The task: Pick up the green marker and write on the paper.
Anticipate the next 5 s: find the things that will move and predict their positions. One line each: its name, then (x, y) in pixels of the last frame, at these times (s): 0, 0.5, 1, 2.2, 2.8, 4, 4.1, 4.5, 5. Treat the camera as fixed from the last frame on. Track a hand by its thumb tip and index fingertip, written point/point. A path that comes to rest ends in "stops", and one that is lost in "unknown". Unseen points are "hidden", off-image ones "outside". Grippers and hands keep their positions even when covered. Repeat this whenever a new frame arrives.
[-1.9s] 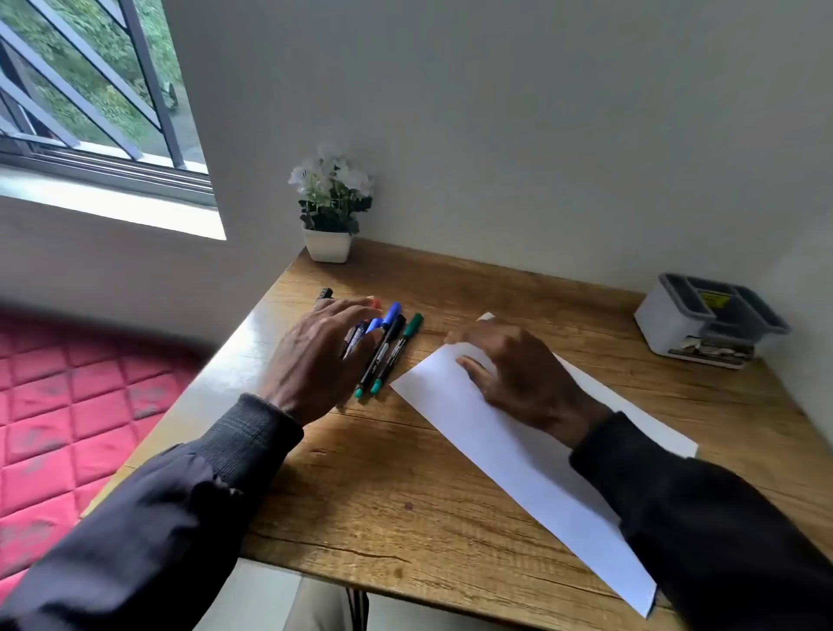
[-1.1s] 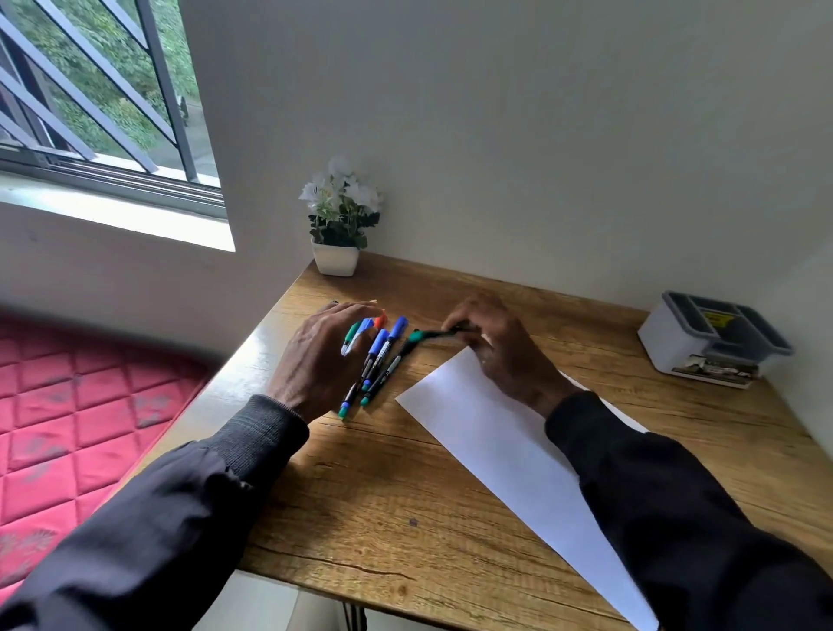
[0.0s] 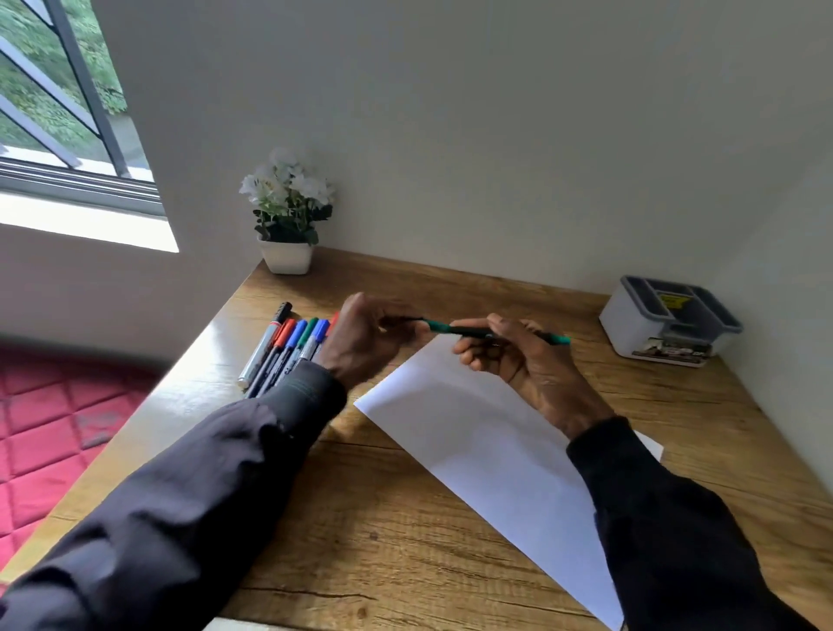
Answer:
green marker: (495, 334) (497, 362) (499, 371) (467, 383) (447, 384) (439, 382) (438, 381) (449, 381) (448, 385)
green marker cap: (431, 325) (383, 348) (373, 347) (396, 367) stops
left hand: (418, 322)/(424, 320) (379, 355)/(382, 343) (377, 356)/(378, 340) (401, 376)/(403, 359) stops
right hand: (493, 319)/(462, 326) (462, 363)/(453, 364) (463, 372)/(452, 372) (429, 387)/(430, 396) (406, 394)/(410, 399) (402, 393)/(402, 395) (401, 392)/(401, 394) (411, 399)/(417, 406) (410, 398)/(414, 404)

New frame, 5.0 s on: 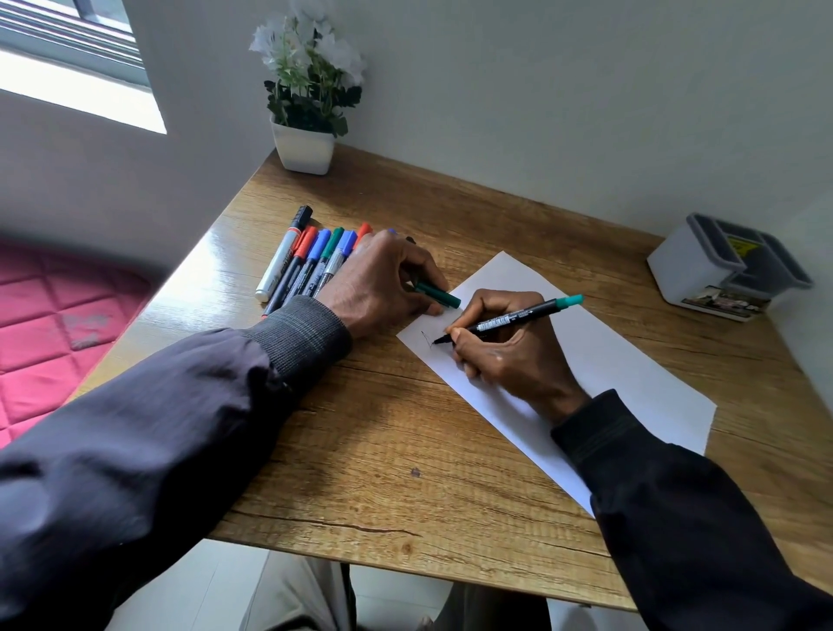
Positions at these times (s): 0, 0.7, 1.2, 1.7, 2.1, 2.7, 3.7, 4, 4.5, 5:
green marker: (509, 319) (513, 317) (516, 314) (513, 312) (521, 311) (527, 313) (520, 321) (520, 324) (539, 307) (564, 293)
left hand: (442, 306)/(446, 286) (440, 306)/(445, 286) (441, 305)/(445, 286) (443, 305)/(445, 285) (441, 305)/(444, 286) (442, 304)/(444, 284) (441, 305)/(443, 286) (442, 306)/(443, 287) (441, 303)/(441, 283) (446, 289)/(445, 274)
right hand: (452, 329)/(457, 336) (456, 328)/(462, 335) (459, 324)/(466, 332) (459, 315)/(465, 326) (462, 320)/(472, 327) (469, 320)/(473, 326) (462, 334)/(465, 341) (459, 338)/(465, 344) (482, 312)/(479, 324) (508, 285)/(504, 290)

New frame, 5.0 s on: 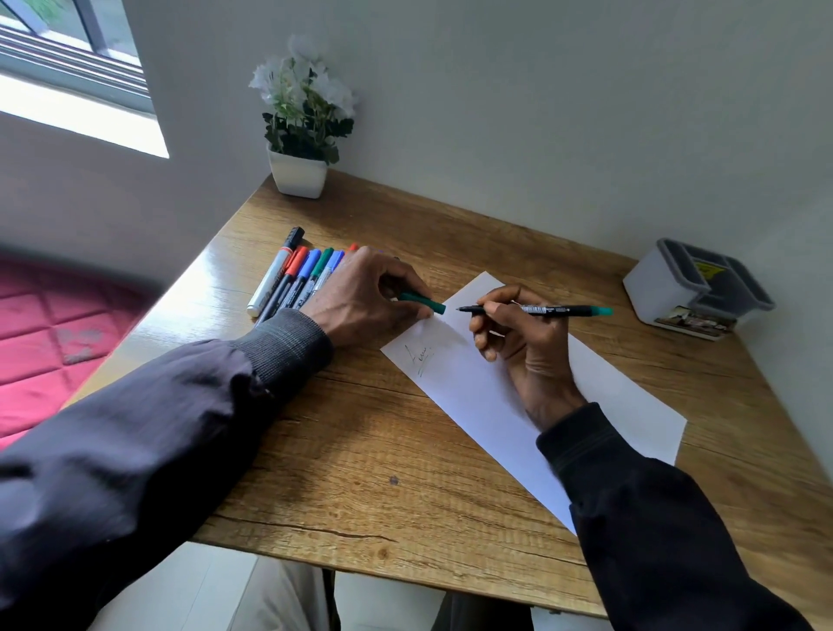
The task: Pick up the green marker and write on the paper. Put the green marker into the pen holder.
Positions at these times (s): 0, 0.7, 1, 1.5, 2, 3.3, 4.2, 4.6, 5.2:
green marker: (536, 311) (545, 305) (544, 305) (524, 293) (541, 295) (752, 224) (697, 229) (703, 227) (705, 232)
green marker cap: (424, 302) (449, 287) (453, 289) (454, 280) (492, 286) (800, 194) (708, 215) (714, 213) (718, 220)
left hand: (427, 306)/(428, 292) (433, 286)/(431, 281) (436, 288)/(433, 282) (431, 280)/(432, 264) (464, 279)/(469, 262) (526, 244)/(527, 247) (517, 244)/(517, 246) (518, 244)/(520, 245) (522, 244)/(523, 243)
right hand: (485, 303)/(481, 308) (499, 290)/(488, 288) (508, 291)/(486, 289) (507, 282)/(491, 280) (517, 283)/(509, 287) (721, 228)/(723, 230) (676, 240)/(680, 244) (680, 230)/(682, 239) (689, 240)/(691, 242)

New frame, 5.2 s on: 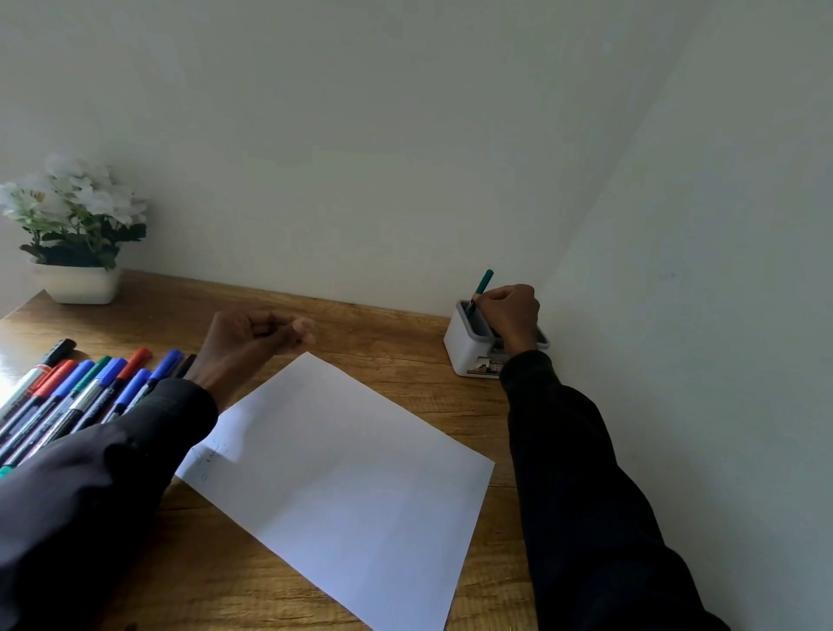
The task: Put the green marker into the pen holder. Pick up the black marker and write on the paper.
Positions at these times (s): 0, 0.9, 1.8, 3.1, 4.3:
black marker: (182, 370) hidden (155, 421) (268, 375) (312, 393)
black marker cap: (186, 364) hidden hidden (203, 381) (224, 386)
left hand: (307, 325)/(310, 324) (220, 343)/(223, 343) (88, 383)/(102, 373) (198, 395)/(207, 365) (223, 395)/(222, 386)
right hand: (479, 299)/(483, 300) (360, 351)/(360, 348) (196, 407)/(161, 401) (243, 356)/(245, 379) (275, 406)/(267, 407)

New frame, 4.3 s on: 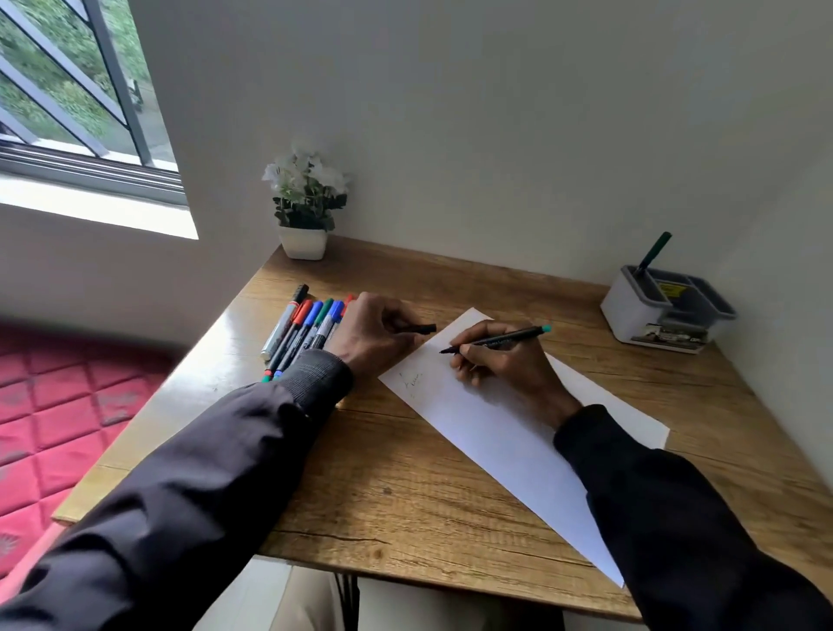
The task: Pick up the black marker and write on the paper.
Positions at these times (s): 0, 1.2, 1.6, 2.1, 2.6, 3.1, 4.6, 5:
black marker: (497, 340) (481, 342) (478, 338) (486, 338) (484, 340) (488, 339) (490, 334) (501, 331)
right hand: (463, 348)/(457, 349) (445, 355)/(450, 361) (441, 350)/(446, 355) (447, 352)/(454, 358) (445, 351)/(451, 357) (450, 352)/(457, 358) (453, 340)/(458, 346) (463, 339)/(467, 345)

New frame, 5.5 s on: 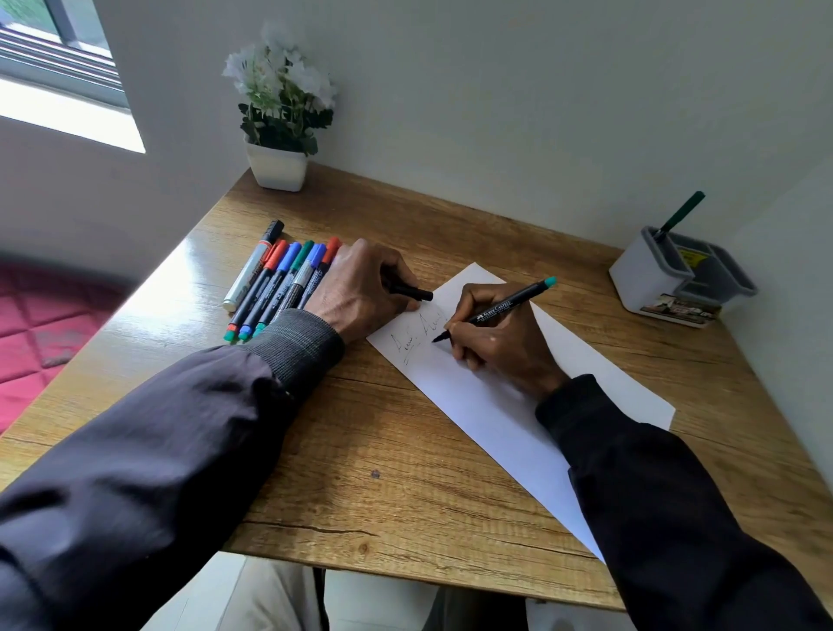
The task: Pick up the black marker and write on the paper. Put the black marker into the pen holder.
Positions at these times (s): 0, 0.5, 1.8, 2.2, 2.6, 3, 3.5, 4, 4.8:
black marker: (496, 310) (498, 310) (491, 286) (489, 294) (506, 282) (531, 267) (530, 260) (526, 261) (499, 275)
black marker cap: (413, 291) (413, 292) (412, 292) (412, 292) (412, 292) (415, 282) (429, 269) (434, 270) (439, 274)
left hand: (418, 300)/(416, 288) (422, 300)/(417, 287) (421, 299)/(418, 287) (421, 302)/(418, 290) (421, 301)/(418, 289) (421, 285)/(415, 276) (428, 280)/(426, 267) (435, 283)/(435, 267) (442, 281)/(439, 267)
right hand: (450, 326)/(458, 335) (454, 328)/(463, 337) (447, 311)/(447, 310) (445, 319)/(445, 317) (464, 303)/(458, 308) (495, 269)/(480, 276) (499, 261)/(489, 266) (500, 257)/(490, 259) (472, 273)/(468, 279)

